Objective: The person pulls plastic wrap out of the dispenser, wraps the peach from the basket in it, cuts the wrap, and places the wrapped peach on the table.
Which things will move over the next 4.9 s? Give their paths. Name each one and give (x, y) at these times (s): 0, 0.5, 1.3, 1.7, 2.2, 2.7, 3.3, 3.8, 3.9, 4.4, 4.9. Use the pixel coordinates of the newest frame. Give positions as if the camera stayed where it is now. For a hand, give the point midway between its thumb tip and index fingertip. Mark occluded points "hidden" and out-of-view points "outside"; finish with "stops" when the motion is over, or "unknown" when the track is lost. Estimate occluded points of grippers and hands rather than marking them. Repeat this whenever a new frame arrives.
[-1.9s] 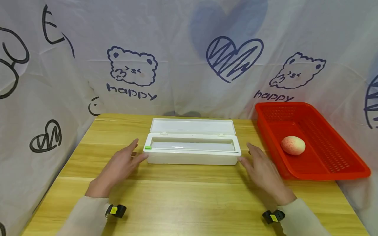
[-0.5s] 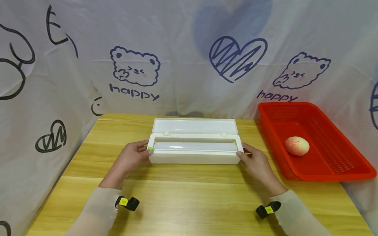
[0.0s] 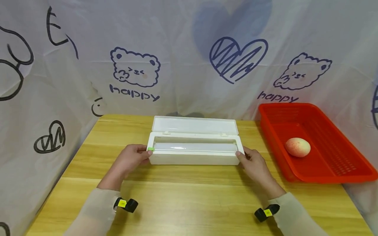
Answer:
left hand: (152, 148) (151, 151) (152, 139) (152, 139) (153, 134) (152, 134) (153, 135) (155, 134) (154, 134) (154, 133) (158, 139)
right hand: (234, 147) (235, 146) (237, 141) (235, 141) (236, 139) (236, 144) (234, 139) (229, 149) (229, 149) (230, 144) (232, 143)

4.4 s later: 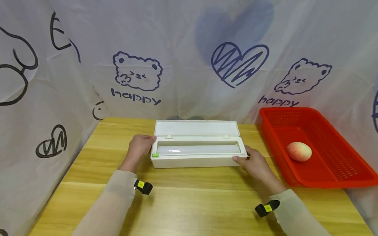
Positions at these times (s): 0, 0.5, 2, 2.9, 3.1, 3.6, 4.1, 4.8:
white plastic wrap dispenser: (198, 146) (198, 147) (207, 131) stops
left hand: (155, 137) (159, 143) (171, 129) (172, 127) (172, 127) (172, 126) (165, 127) (177, 125)
right hand: (232, 148) (233, 147) (239, 134) (238, 132) (239, 132) (238, 132) (242, 135) (236, 128)

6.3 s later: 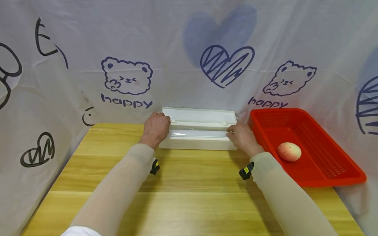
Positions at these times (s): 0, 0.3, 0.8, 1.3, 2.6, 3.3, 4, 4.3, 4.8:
left hand: (168, 124) (169, 122) (169, 119) (169, 117) (167, 116) stops
right hand: (225, 131) (225, 130) (211, 132) (217, 130) (225, 127) (223, 132) stops

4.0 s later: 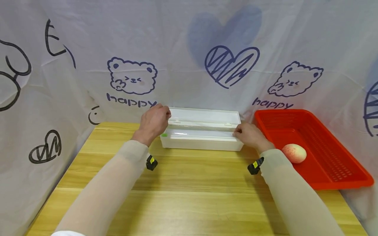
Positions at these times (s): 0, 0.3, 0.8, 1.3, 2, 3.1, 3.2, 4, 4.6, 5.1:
clear plastic wrap sheet: (201, 127) (201, 127) (201, 127) (202, 126) (202, 123) (206, 113) (206, 113) (205, 114) (207, 115) (206, 135)
left hand: (169, 115) (169, 115) (169, 114) (169, 114) (165, 112) (164, 91) (163, 91) (155, 95) (151, 98) (146, 135)
right hand: (230, 133) (229, 133) (230, 132) (233, 126) (235, 118) (252, 101) (253, 101) (261, 103) (270, 106) (276, 136)

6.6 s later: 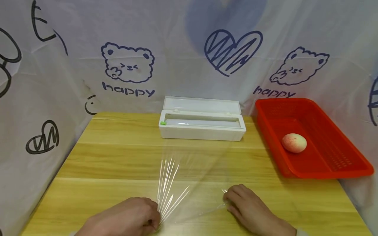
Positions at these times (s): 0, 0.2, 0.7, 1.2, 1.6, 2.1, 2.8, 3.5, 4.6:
clear plastic wrap sheet: (198, 172) (198, 173) (202, 178) (201, 179) (201, 179) (202, 179) (203, 178) (203, 177) (203, 174)
left hand: (153, 224) (152, 224) (151, 224) (152, 224) (156, 226) (154, 225) (156, 210) (175, 196) (177, 159)
right hand: (222, 200) (225, 207) (237, 223) (237, 233) (229, 219) (237, 231) (230, 222) (220, 178) (218, 162)

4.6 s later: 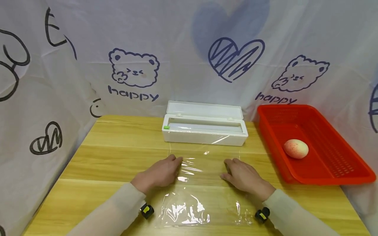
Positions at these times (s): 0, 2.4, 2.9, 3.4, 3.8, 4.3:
peach: (296, 149) (295, 148) (294, 143) (294, 138) (278, 128) (224, 179)
left hand: (179, 162) (180, 175) (180, 175) (178, 174) (177, 179) (181, 204)
right hand: (221, 166) (284, 143) unknown

